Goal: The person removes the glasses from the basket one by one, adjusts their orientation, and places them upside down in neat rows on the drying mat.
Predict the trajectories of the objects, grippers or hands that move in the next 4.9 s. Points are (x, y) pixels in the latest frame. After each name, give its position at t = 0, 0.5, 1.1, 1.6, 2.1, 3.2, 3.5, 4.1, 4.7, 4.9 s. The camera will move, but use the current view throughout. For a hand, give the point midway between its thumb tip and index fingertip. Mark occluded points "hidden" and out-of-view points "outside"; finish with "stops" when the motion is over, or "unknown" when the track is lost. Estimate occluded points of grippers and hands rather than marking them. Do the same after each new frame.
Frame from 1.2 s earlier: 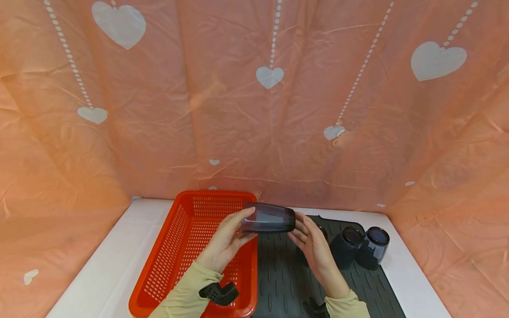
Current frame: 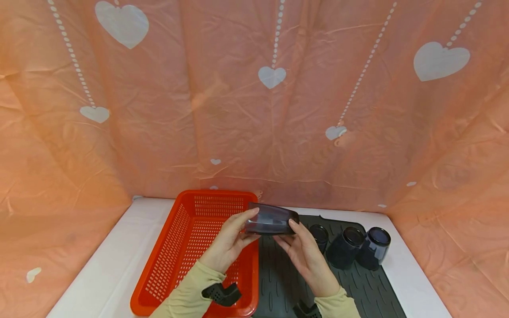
translucent dark purple glass: (272, 220) (274, 221) (279, 221) (283, 222) (288, 224) (295, 223) (291, 227) (282, 239) (278, 243) (278, 243)
left hand: (251, 211) (253, 214) (253, 214) (254, 217) (249, 218) (220, 209) (215, 208) (213, 211) stops
right hand: (284, 217) (286, 219) (291, 215) (295, 215) (301, 215) (301, 216) (295, 219) (280, 230) (275, 234) (275, 235)

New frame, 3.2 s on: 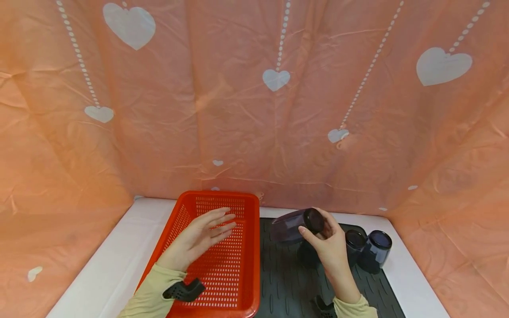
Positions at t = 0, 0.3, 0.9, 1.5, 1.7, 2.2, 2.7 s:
translucent dark purple glass: (297, 225) (293, 228) (284, 241) (280, 245) stops
right hand: (303, 218) (298, 221) (282, 232) (277, 235) stops

